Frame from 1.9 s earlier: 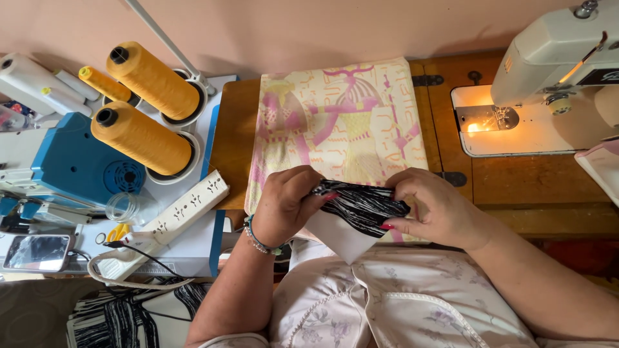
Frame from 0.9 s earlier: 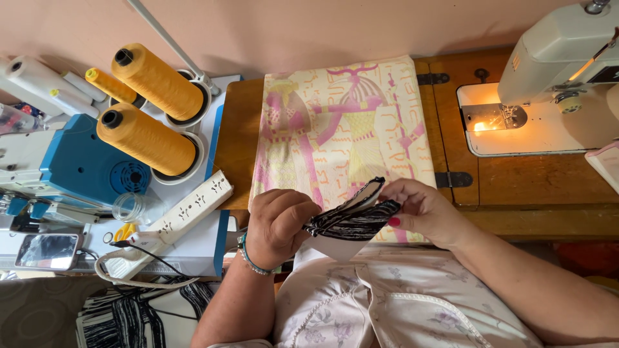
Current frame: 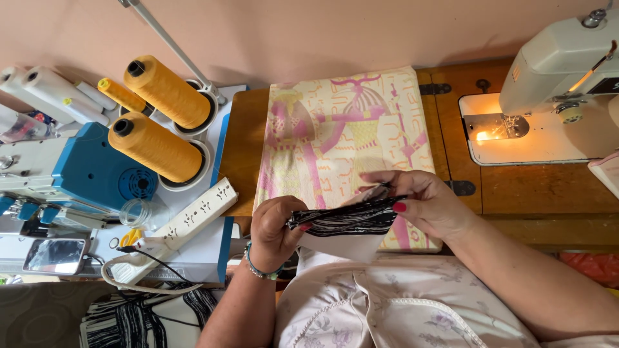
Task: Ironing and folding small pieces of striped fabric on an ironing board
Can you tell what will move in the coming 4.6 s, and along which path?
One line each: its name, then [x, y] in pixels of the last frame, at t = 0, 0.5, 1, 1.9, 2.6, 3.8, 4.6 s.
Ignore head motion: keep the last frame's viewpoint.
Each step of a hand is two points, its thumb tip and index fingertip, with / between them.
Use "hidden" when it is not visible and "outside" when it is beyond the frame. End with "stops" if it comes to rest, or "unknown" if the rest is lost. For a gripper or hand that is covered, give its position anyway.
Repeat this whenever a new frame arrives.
black-and-white striped fabric piece: [346, 223] [346, 219] [347, 178] [351, 158] [353, 155] [353, 159] [347, 114]
left hand: [309, 228]/[301, 221] [305, 222]/[302, 217] [306, 159]/[302, 152] [326, 197]/[330, 186] [380, 164]/[375, 136] [350, 195]/[350, 173] [297, 54]/[305, 50]
right hand: [397, 208]/[399, 201] [392, 203]/[396, 194] [396, 161]/[394, 142] [405, 183]/[390, 182] [405, 185]/[390, 183] [396, 167]/[388, 157] [393, 21]/[384, 14]

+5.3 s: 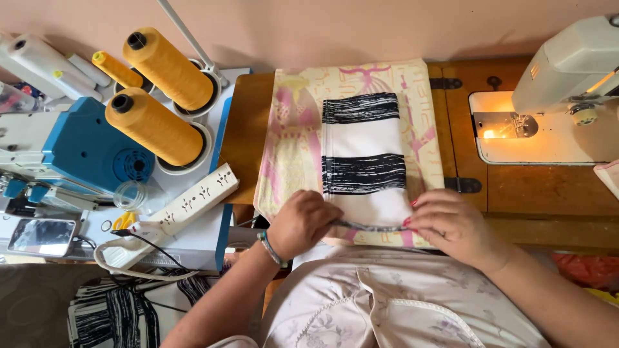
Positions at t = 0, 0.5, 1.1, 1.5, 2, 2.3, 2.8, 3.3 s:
black-and-white striped fabric piece: [364, 162] [366, 171] [356, 171] [357, 171] [359, 135] [361, 136] [363, 131] [363, 125]
left hand: [335, 219]/[343, 209] [320, 204]/[354, 176] [328, 167]/[336, 161] [327, 170]/[338, 166] [318, 150]/[330, 127] [338, 172]/[344, 131] [340, 132]/[335, 129] [336, 134]/[329, 129]
right hand: [414, 227]/[408, 226] [415, 241]/[384, 198] [404, 218]/[377, 193] [398, 219]/[372, 194] [396, 123]/[392, 129] [397, 122]/[391, 126] [396, 119]/[397, 119] [392, 112]/[402, 106]

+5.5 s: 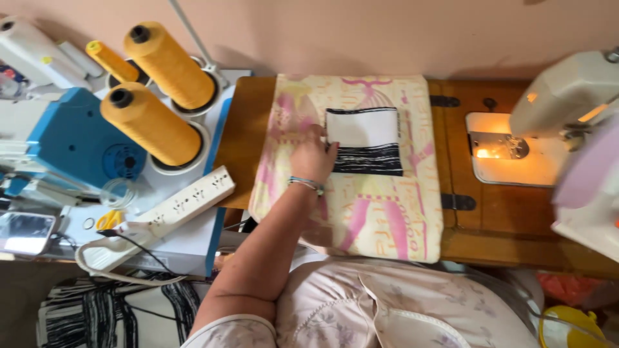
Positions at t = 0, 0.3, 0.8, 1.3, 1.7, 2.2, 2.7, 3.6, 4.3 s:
black-and-white striped fabric piece: [364, 142] [346, 150] [344, 146] [348, 142] stops
white and lilac iron: hidden [403, 140] [366, 115] [371, 132] [376, 150] [357, 166] [354, 166] [374, 168] [358, 117]
left hand: [335, 145]/[322, 135] [336, 145]/[319, 142] [338, 159]/[315, 143] [320, 178]/[314, 174] [306, 173]/[304, 167] [289, 159]/[284, 160] [286, 158]/[273, 150] [284, 161]/[273, 150] [325, 190]/[327, 172]

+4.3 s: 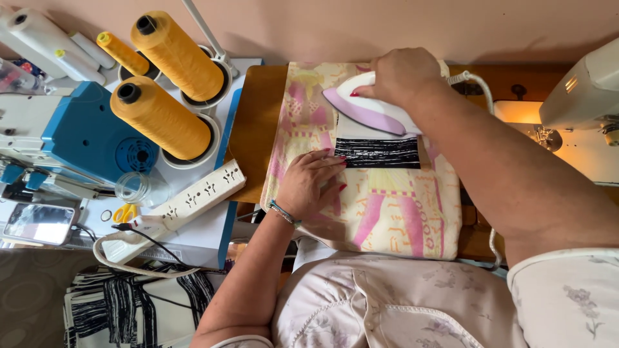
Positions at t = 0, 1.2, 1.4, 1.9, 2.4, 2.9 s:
white and lilac iron: [379, 106] [411, 172] [392, 143] [385, 99] [424, 41] [592, 182]
left hand: [343, 183]/[346, 165] [328, 173]/[332, 162] [337, 178]/[338, 162] [340, 178]/[343, 164] [338, 178]/[341, 156] [355, 132]/[327, 129]
right hand: [353, 94]/[381, 77] [399, 168]/[419, 151] [376, 137]/[398, 119] [360, 88]/[390, 73] [416, 48]/[456, 36] [617, 210]/outside

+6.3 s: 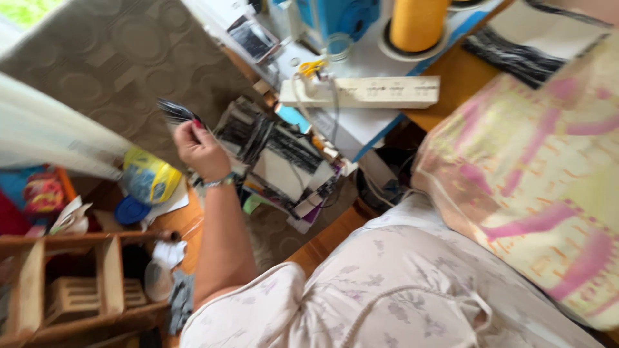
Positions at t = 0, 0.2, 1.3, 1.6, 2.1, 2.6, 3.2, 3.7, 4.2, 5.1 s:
black-and-white striped fabric piece: [180, 116] [259, 92] outside outside outside outside outside stops
left hand: [192, 127]/[195, 125] [286, 116]/[285, 108] outside outside [544, 203]/[530, 190] outside [476, 130]/[498, 127] stops

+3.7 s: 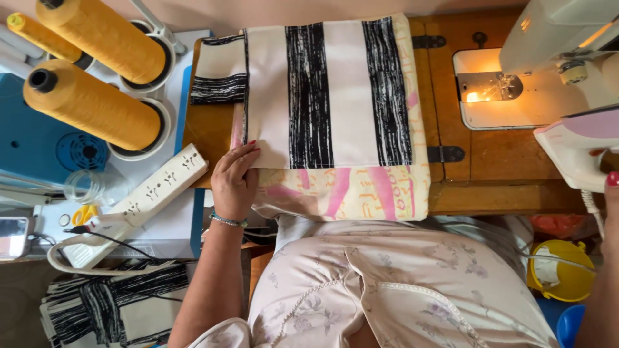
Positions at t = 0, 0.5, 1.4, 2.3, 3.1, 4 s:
white and lilac iron: [584, 150] [460, 140] [377, 50] [332, 77] [360, 165] [486, 89]
left hand: [252, 165]/[260, 153] [249, 167]/[257, 156] [248, 167]/[257, 155] [249, 168]/[250, 145] [242, 170]/[250, 142] [364, 162]/[372, 150]
right hand: [607, 181]/[606, 172] [476, 154]/[495, 145] [370, 35]/[403, 24] [327, 69]/[356, 50] [331, 156]/[353, 135] [501, 74]/[539, 61]

